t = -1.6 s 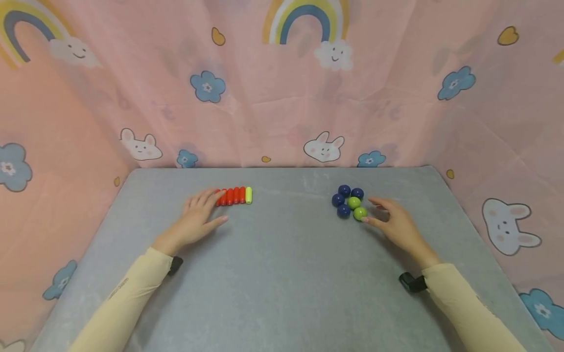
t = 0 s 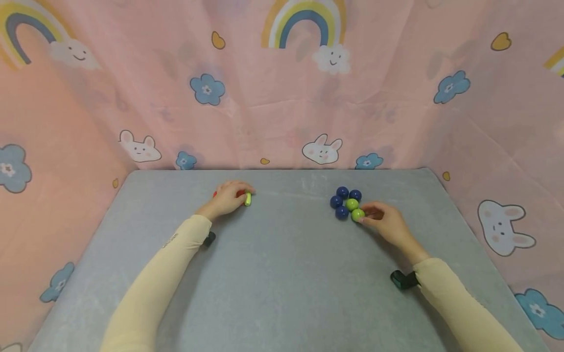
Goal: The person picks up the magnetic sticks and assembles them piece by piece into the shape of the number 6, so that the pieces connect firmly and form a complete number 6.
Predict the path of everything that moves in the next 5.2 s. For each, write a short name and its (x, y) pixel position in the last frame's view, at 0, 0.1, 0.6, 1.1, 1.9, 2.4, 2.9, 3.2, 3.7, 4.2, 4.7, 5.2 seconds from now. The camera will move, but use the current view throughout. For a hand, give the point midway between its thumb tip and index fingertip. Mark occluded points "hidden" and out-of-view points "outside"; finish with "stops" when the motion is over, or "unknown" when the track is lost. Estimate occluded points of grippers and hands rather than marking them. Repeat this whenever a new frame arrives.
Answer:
lime green magnetic stick: (248, 198) (248, 198) (251, 198) (253, 198) (260, 194) (272, 210) (284, 226) (288, 228) (291, 229) stops
lime green ball: (358, 215) (358, 215) (358, 215) (358, 215) (362, 212) (347, 218) (325, 226) (316, 228) (311, 229) stops
left hand: (259, 194) (259, 194) (260, 196) (263, 197) (270, 197) (282, 212) (294, 229) (297, 231) stops
right hand: (367, 212) (367, 212) (366, 213) (367, 213) (371, 209) (355, 216) (333, 225) (326, 227) (320, 227) stops

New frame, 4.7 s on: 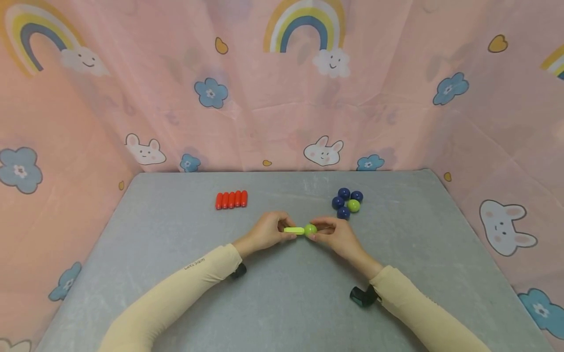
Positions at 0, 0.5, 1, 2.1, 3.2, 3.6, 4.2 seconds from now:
lime green magnetic stick: (294, 231) (294, 230) (295, 234) (294, 233) (296, 234) (299, 234) (306, 239)
lime green ball: (310, 230) (311, 230) (311, 233) (310, 233) (312, 234) (315, 235) (323, 239)
left hand: (304, 233) (302, 232) (301, 235) (301, 236) (300, 237) (298, 235) (321, 205)
right hand: (319, 228) (318, 229) (319, 230) (318, 232) (320, 232) (323, 233) (330, 236)

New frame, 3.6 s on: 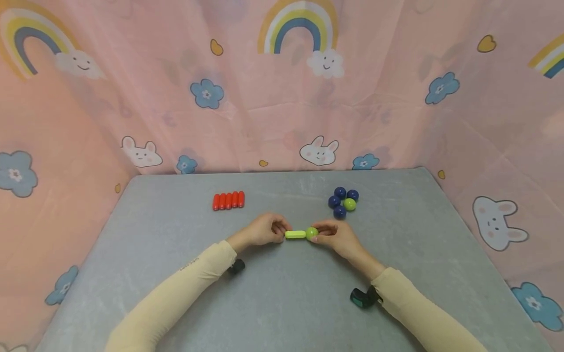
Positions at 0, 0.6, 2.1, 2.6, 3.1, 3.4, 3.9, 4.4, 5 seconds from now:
lime green magnetic stick: (296, 234) (303, 238) (307, 242) (306, 240) (306, 240) (304, 238) (298, 233) stops
lime green ball: (312, 234) (320, 238) (322, 239) (323, 239) (322, 238) (322, 237) (314, 232) stops
lime green ball: (350, 204) (350, 204) (350, 202) (344, 195) (304, 212) (286, 228) (279, 229) stops
left hand: (295, 234) (318, 204) (357, 202) (352, 194) (312, 212) (295, 225) (287, 228) stops
right hand: (320, 232) (327, 235) (330, 238) (330, 237) (329, 237) (328, 234) (322, 231) stops

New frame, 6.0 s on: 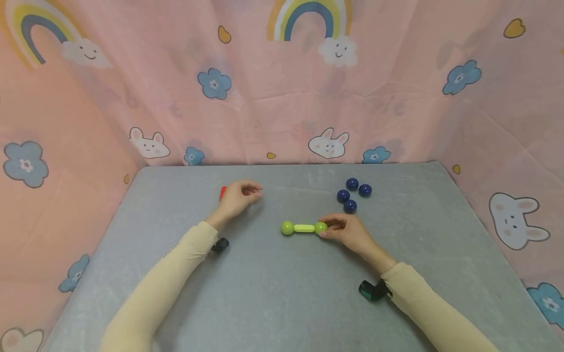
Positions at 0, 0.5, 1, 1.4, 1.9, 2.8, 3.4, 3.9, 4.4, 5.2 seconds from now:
red magnetic stick: (248, 192) (249, 192) (253, 191) (261, 203) (277, 244) (287, 246) stops
left hand: (271, 193) (259, 188) (264, 189) (273, 198) (287, 233) (296, 232) (291, 245) (296, 247) stops
right hand: (327, 227) (328, 227) (328, 227) (327, 227) (328, 227) (327, 227) (327, 227) (327, 227) (332, 223) (358, 204)

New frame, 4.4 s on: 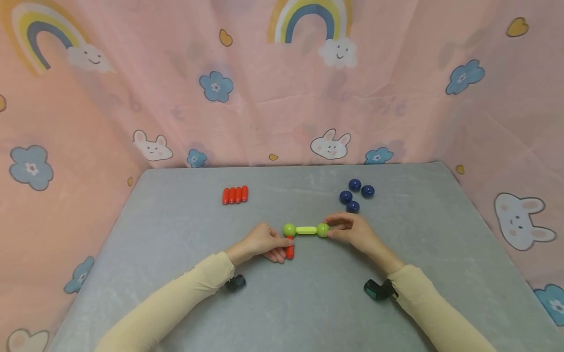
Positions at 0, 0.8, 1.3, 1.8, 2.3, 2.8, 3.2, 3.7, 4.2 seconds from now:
dark blue ball: (352, 207) (352, 208) (352, 207) (352, 218) (330, 242) (304, 259) (299, 262) (298, 265) (297, 267)
right hand: (335, 225) (361, 205) (360, 205) (360, 214) (338, 238) (312, 256) (307, 259) (306, 263) (305, 265)

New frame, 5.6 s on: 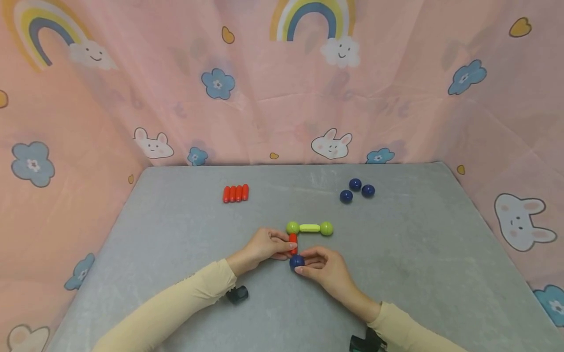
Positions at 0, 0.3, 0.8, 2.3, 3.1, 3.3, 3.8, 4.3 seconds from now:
left hand: (302, 244) (302, 244) (302, 244) (301, 244) (252, 187) stops

